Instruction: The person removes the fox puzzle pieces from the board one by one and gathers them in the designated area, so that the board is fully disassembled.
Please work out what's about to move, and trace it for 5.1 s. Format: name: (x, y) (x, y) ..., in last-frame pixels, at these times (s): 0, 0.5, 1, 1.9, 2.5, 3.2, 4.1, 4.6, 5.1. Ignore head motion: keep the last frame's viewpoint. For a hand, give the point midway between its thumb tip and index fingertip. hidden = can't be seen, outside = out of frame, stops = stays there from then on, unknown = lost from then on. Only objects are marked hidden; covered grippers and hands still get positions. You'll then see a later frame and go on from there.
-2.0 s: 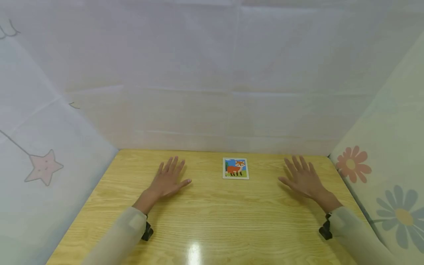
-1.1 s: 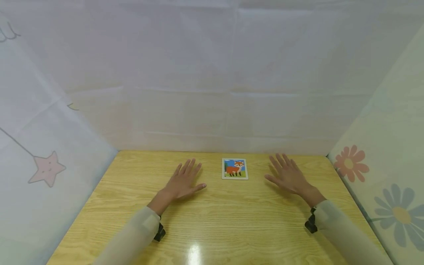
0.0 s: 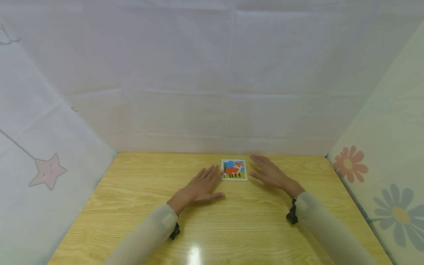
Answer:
right hand: (246, 165) (239, 164) (233, 163) (226, 162) (223, 163) stops

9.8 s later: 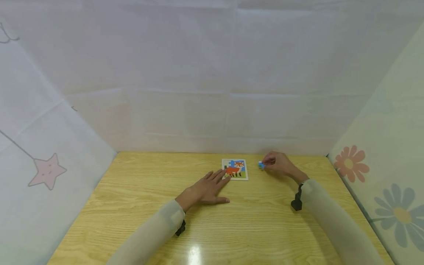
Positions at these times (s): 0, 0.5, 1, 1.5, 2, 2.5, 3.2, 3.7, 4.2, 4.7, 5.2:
right hand: (258, 166) (260, 167) (260, 168) (259, 167) (252, 163) (240, 162) (230, 162) stops

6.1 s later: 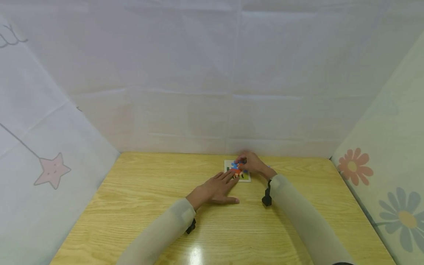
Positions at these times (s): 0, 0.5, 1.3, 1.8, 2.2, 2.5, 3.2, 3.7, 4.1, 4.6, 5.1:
blue sky jigsaw edge piece: (235, 165) (235, 165) (236, 163) (240, 163) (247, 163) (253, 164) (265, 166) (273, 168) (277, 169) stops
right hand: (231, 166) (231, 165) (232, 164) (237, 164) (244, 164) (250, 164) (263, 166) (271, 168) (273, 170) stops

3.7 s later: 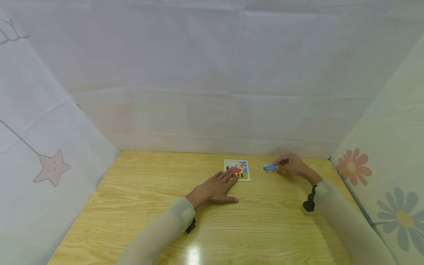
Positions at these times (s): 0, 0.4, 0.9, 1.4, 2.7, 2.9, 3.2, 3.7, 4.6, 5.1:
right hand: (270, 167) (273, 169) (274, 170) (274, 170) (273, 169) (272, 167) (264, 164) (254, 163) (241, 164) (238, 165)

